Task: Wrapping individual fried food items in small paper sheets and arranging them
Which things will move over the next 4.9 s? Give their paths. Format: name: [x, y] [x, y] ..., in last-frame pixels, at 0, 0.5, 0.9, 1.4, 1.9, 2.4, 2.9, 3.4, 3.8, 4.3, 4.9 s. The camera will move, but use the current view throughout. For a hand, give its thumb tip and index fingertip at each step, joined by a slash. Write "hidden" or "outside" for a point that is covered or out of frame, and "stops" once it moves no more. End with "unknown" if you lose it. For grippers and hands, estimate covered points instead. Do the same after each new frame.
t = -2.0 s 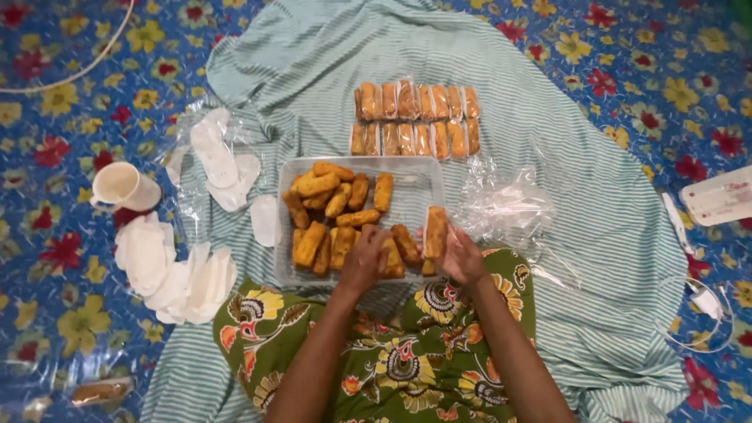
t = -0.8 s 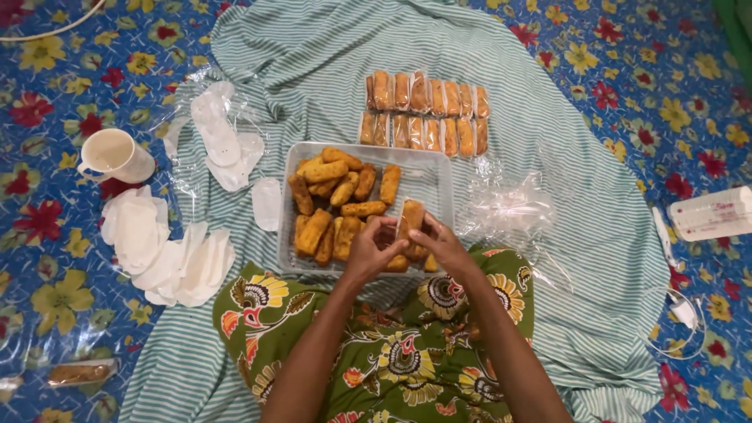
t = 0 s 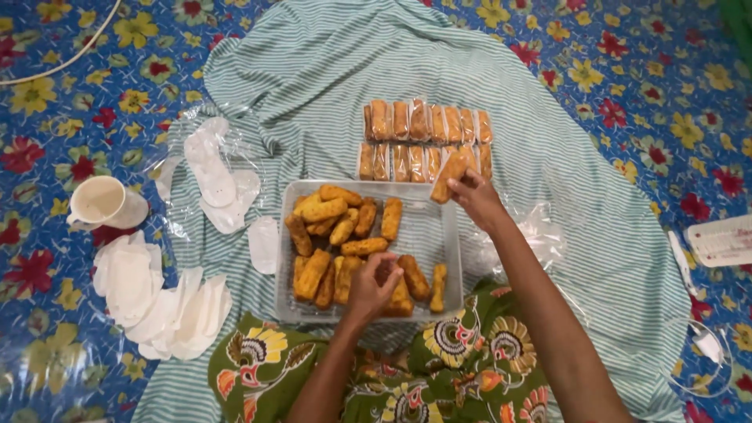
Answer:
fried roll in clear wrapper: [449, 177] [402, 158] [393, 168] [397, 169] [392, 164] stops
left hand: [402, 274]/[396, 259] [403, 271]/[401, 261] [402, 272]/[400, 264] [401, 272]/[399, 265] [391, 257]/[384, 264] [384, 243]/[352, 217] [326, 262]/[362, 237] [296, 265]/[319, 235] [301, 263]/[342, 234] [291, 272]/[317, 237] [308, 282]/[327, 262]
right hand: [446, 181]/[451, 173] [398, 161]/[401, 152] [395, 174]/[397, 157] [398, 175]/[398, 161] [434, 142]/[403, 147] [396, 219]/[421, 183] [349, 242]/[358, 214] [292, 334]/[309, 284] [323, 257]/[329, 223] [304, 307]/[323, 262] [323, 261]/[330, 228]

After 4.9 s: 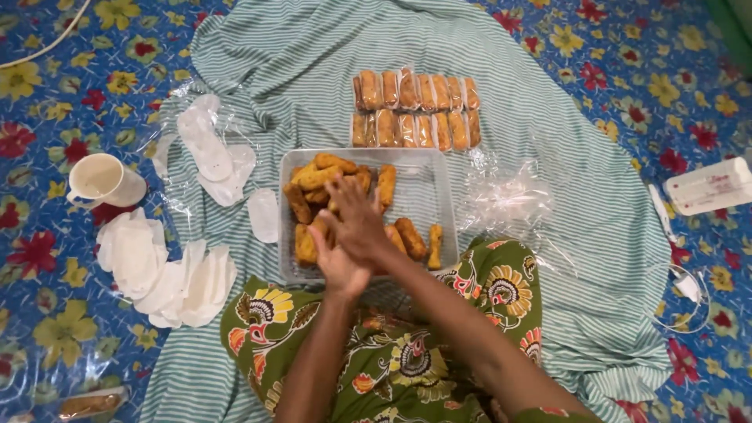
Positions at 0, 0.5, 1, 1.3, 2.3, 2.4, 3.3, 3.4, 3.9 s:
left hand: [308, 231]/[326, 210] [291, 232]/[320, 196] [297, 232]/[319, 211] [299, 230]/[343, 198] [284, 250]/[325, 190] [368, 259]/[371, 199] [285, 221]/[328, 181] [359, 222]/[368, 193] [339, 200]/[341, 175]
right hand: [320, 215]/[325, 184] [292, 288]/[303, 233] [320, 223]/[315, 194] [346, 215]/[351, 187] [378, 213]/[385, 181] [371, 219]/[372, 197] [394, 211]/[365, 206] [395, 210]/[371, 208] [399, 185]/[345, 166]

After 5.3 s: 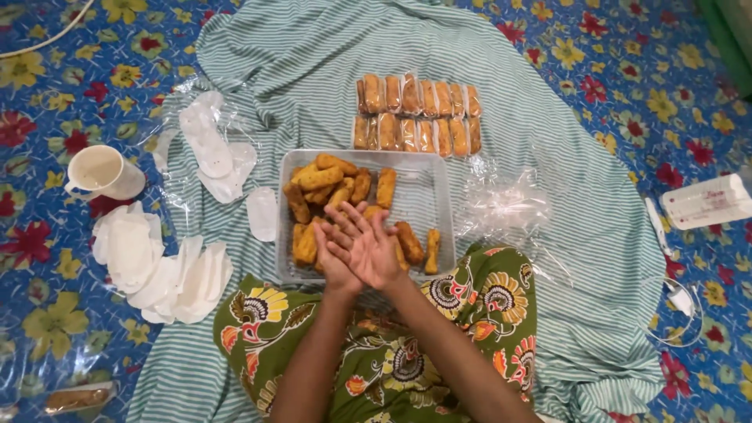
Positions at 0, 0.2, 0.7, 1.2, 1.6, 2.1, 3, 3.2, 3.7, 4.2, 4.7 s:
left hand: [314, 226]/[359, 202] [288, 229]/[338, 191] [397, 243]/[388, 206] [316, 232]/[358, 206] [409, 259]/[408, 218] [363, 228]/[345, 200] [361, 218]/[343, 196] [334, 246]/[357, 204] [352, 238]/[360, 196] [339, 212]/[322, 203] [362, 224]/[356, 210]
right hand: [381, 211]/[339, 196] [386, 226]/[354, 216] [433, 193]/[383, 175] [354, 265]/[351, 225] [371, 233]/[372, 208] [335, 249]/[340, 207] [402, 220]/[372, 189] [351, 252]/[339, 210] [377, 239]/[380, 219] [415, 236]/[382, 211] [446, 246]/[457, 223]

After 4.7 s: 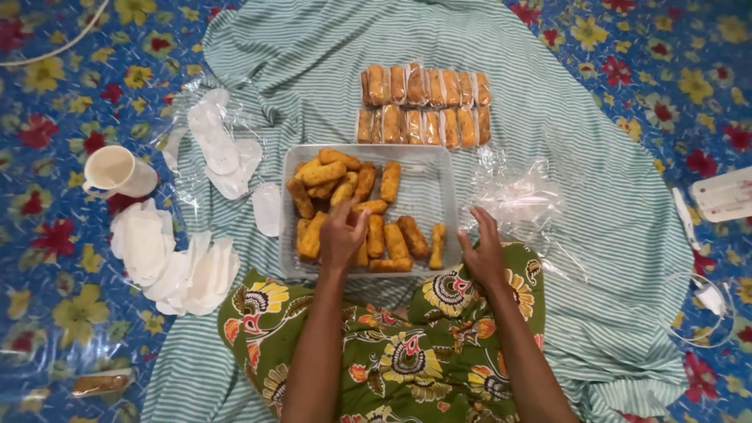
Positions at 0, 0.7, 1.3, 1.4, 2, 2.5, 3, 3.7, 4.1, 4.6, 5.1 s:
oval white paper sheet: [267, 209] [267, 209] [267, 209] [267, 209] [262, 202] [250, 196] [295, 192] [407, 261] [407, 250] [388, 229] [404, 248]
left hand: [367, 212]/[361, 198] [323, 203]/[321, 201] [245, 204]/[247, 206] [253, 209]/[250, 210] [266, 215]/[248, 209] [239, 200]/[233, 197] [289, 196]/[282, 188] [400, 264]/[394, 242] [392, 262]/[387, 248] [366, 243]/[364, 236] [383, 255]/[377, 244]
right hand: [458, 234]/[470, 210] [454, 238]/[464, 217] [447, 240]/[461, 216] [446, 241]/[460, 216] [444, 242]/[458, 217] [444, 242]/[458, 219] [442, 236]/[457, 210] [417, 245]/[420, 231] [430, 230]/[427, 228] [450, 228]/[445, 223] [456, 240]/[453, 236]

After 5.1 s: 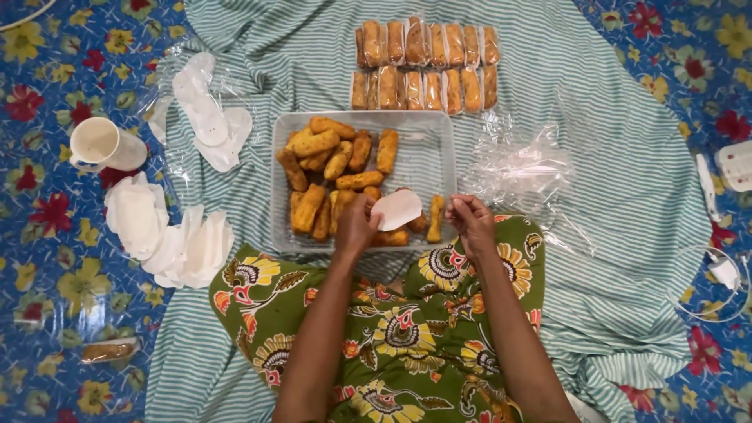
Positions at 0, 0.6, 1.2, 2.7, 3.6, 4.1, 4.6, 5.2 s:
oval white paper sheet: [396, 210] [393, 209] [394, 208] [395, 209] [394, 198] [411, 200] [411, 201] [418, 204]
left hand: [380, 217]/[374, 206] [377, 215]/[367, 202] [378, 207]/[368, 207] [380, 229]/[379, 222] [382, 216]/[377, 215] [399, 228]/[396, 226] [323, 199]/[320, 192] [349, 209]/[329, 196]
right hand: [457, 201]/[454, 197] [433, 179]/[433, 165] [435, 175]/[437, 174] [459, 192]/[461, 182] [450, 201]/[450, 191] [424, 189]/[415, 188] [439, 185]/[414, 177] [450, 187]/[419, 177]

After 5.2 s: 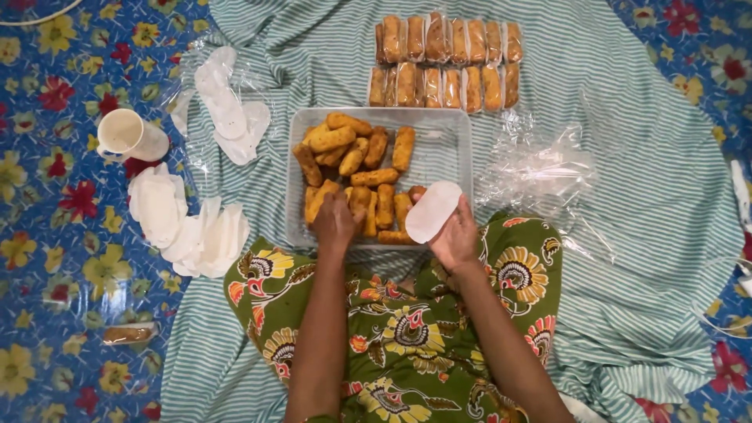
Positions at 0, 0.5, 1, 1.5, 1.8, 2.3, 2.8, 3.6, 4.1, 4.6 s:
oval white paper sheet: [432, 211] [430, 210] [425, 210] [421, 211] [412, 213] [368, 175] [349, 174] [351, 170] [357, 167] [354, 177]
golden fried roll: [403, 148] [403, 148] [403, 148] [403, 148] [403, 148] [403, 148] [411, 145] [415, 142] [385, 143] [359, 171]
left hand: [364, 212]/[345, 199] [369, 216]/[347, 201] [370, 215]/[348, 202] [371, 210]/[351, 197] [398, 212]/[391, 206] [354, 178]/[350, 178] [339, 175]/[332, 169] [325, 165]/[337, 165] [325, 161]/[341, 155] [331, 167]/[353, 156]
right hand: [466, 195]/[435, 184] [465, 193]/[431, 185] [462, 193]/[429, 185] [458, 195]/[423, 189] [447, 193]/[414, 189] [423, 169]/[432, 158] [407, 152]/[428, 122] [408, 152]/[422, 126] [378, 163]/[383, 118] [352, 193]/[349, 147]

